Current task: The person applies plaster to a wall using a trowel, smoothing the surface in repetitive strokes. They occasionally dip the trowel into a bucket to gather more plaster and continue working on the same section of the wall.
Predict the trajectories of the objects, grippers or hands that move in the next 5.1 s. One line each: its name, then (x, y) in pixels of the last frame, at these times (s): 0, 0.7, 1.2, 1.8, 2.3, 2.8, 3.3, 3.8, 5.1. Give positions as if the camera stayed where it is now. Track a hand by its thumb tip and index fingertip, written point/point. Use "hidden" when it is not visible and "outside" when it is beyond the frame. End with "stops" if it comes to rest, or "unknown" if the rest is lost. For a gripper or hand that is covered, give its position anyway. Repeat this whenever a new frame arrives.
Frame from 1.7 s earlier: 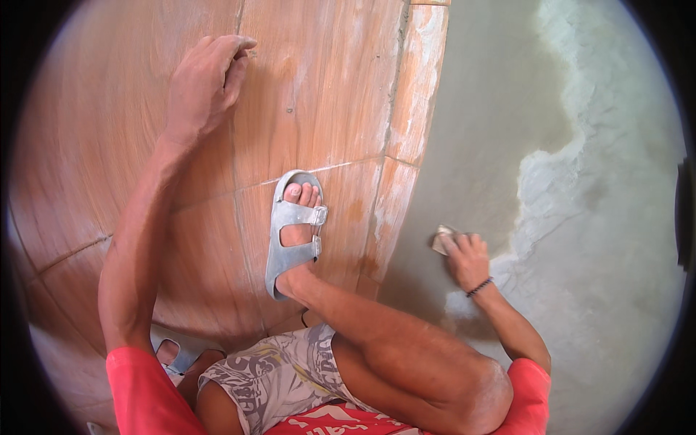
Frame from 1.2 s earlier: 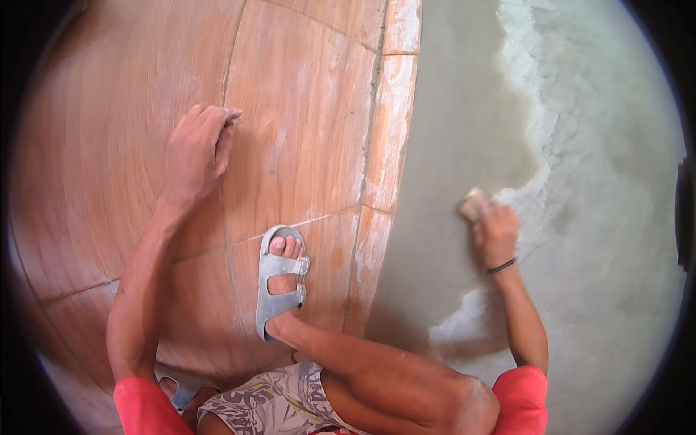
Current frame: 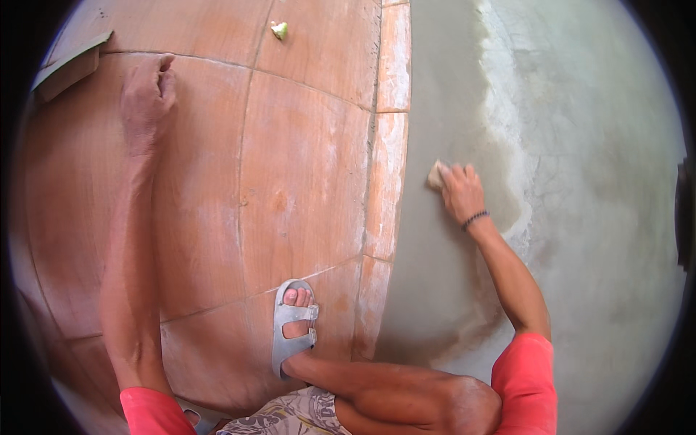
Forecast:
small cement-coated trowel: (438, 176) (457, 103) (440, 93) (408, 150) (406, 176) (377, 239) (389, 293) (400, 309) (407, 339)
right hand: (449, 186)/(441, 166) (465, 115)/(460, 93) (454, 109)/(445, 88) (430, 160)/(419, 143) (437, 186)/(421, 170) (437, 261)/(421, 246) (432, 286)/(420, 272) (437, 303)/(427, 289) (422, 325)/(411, 313)

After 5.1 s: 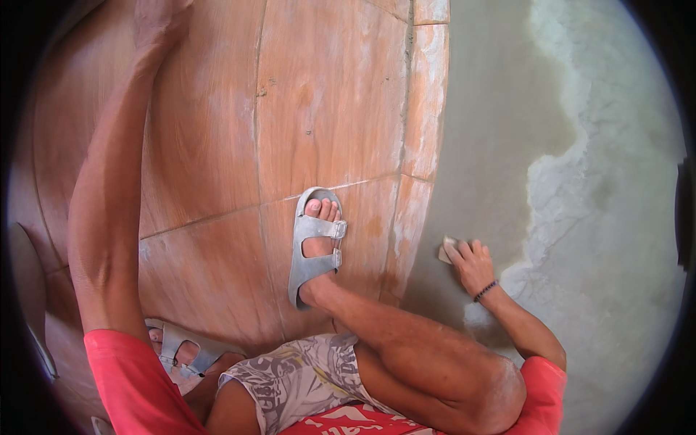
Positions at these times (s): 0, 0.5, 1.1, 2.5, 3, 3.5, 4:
small cement-coated trowel: (448, 251) (450, 264) (422, 227) (110, 73) stops
long rectangular trowel with wooden handle: hidden hidden hidden hidden hidden outside (349, 184)
left hand: outside outside (373, 223)/(387, 192) (65, 98)/(51, 81) unknown
right hand: (460, 259)/(449, 243) (442, 271)/(433, 257) (434, 222)/(403, 218) (342, 238)/(327, 229) (349, 254)/(336, 241) (346, 226)/(330, 216) (400, 188)/(361, 179)

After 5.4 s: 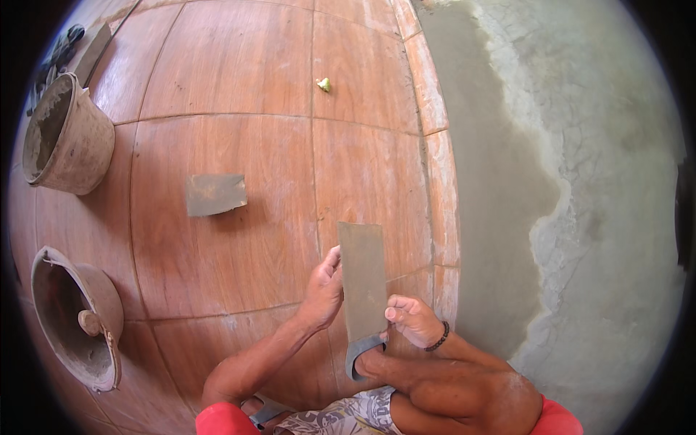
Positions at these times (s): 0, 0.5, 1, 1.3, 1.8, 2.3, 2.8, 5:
long rectangular trowel with wooden handle: (363, 283) (350, 268) (363, 252) (330, 222) (106, 110) hidden hidden (142, 144)
left hand: (349, 261)/(356, 248) (338, 254)/(345, 238) (344, 240)/(349, 219) (309, 208)/(323, 198) (102, 66)/(108, 65) unknown
right hand: (389, 309)/(385, 318) (384, 309)/(386, 324) (402, 294)/(403, 306) (398, 280)/(400, 291) (364, 291)/(365, 288) (359, 309)/(357, 302) (111, 144)/(78, 127) (358, 217)/(344, 206)

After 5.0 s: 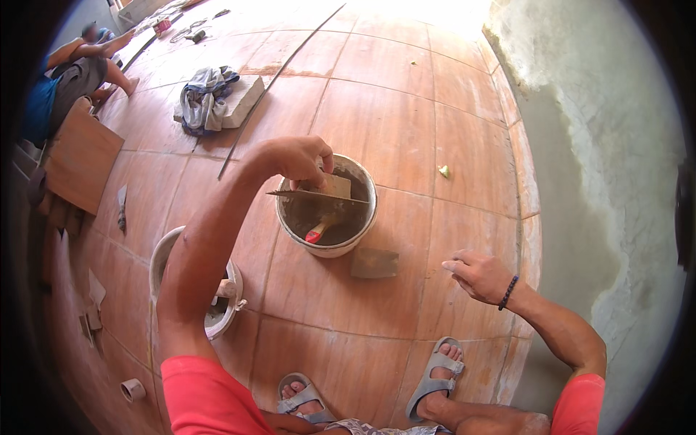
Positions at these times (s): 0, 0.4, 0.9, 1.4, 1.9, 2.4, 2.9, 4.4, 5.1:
long rectangular trowel with wooden handle: (323, 192) (308, 206) (315, 209) (328, 224) (308, 216) (311, 177) (487, 197) (537, 258) (539, 267)
left hand: (319, 187)/(323, 175) (300, 199)/(312, 180) (302, 204)/(314, 188) (323, 211)/(333, 204) (299, 204)/(312, 200) (296, 177)/(313, 159) (477, 176)/(492, 186) (528, 241)/(532, 249) (533, 250)/(533, 260)
right hand: (456, 277)/(448, 267) (452, 283)/(445, 273) (470, 304)/(466, 296) (470, 306)/(465, 298) (456, 300)/(451, 292) (477, 293)/(471, 283) unknown

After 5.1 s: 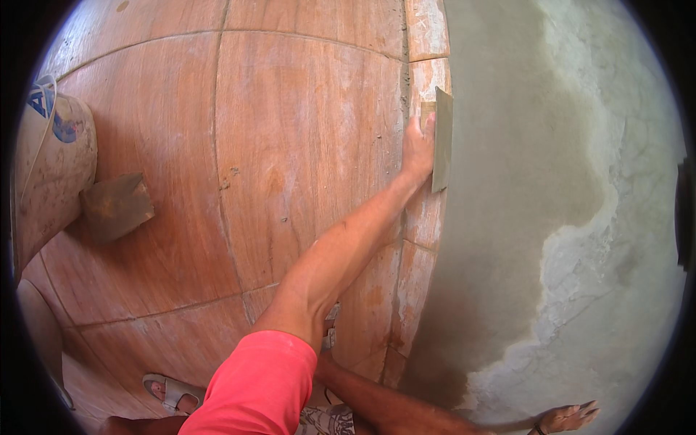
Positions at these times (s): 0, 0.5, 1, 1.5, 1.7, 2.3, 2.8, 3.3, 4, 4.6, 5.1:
long rectangular trowel with wooden handle: (440, 139) (438, 169) (419, 179) (438, 138) (440, 139) (531, 195) (525, 182) (499, 129) (432, 175) (438, 190) (436, 217)
left hand: (432, 113)/(430, 127) (433, 142)/(426, 150) (399, 160)/(398, 160) (430, 125)/(426, 131) (437, 128)/(428, 135) (531, 206)/(505, 181) (528, 197)/(506, 175) (500, 132)/(475, 126) (417, 151)/(414, 152) (433, 171)/(427, 169) (432, 205)/(423, 200)

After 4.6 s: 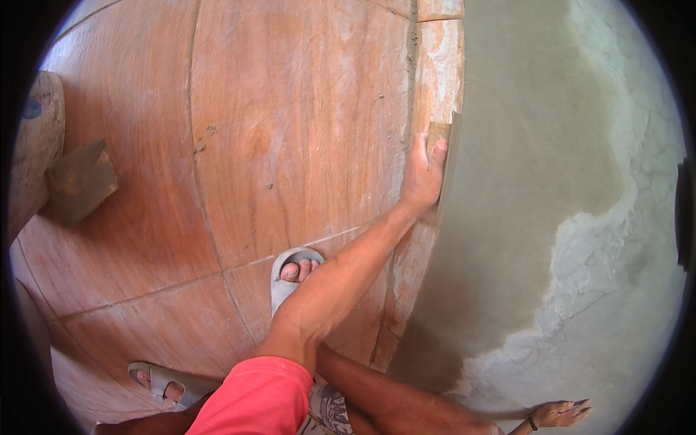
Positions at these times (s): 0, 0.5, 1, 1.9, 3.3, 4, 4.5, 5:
long rectangular trowel with wooden handle: (446, 161) (442, 190) (423, 213) (454, 162) (517, 146) (516, 281) (436, 183) (443, 178)
left hand: (442, 139)/(433, 138) (439, 177)/(427, 171) (407, 200)/(397, 192) (451, 145)/(439, 147) (521, 153)/(490, 138) (506, 284)/(495, 253) (425, 161)/(422, 156) (433, 161)/(435, 160)

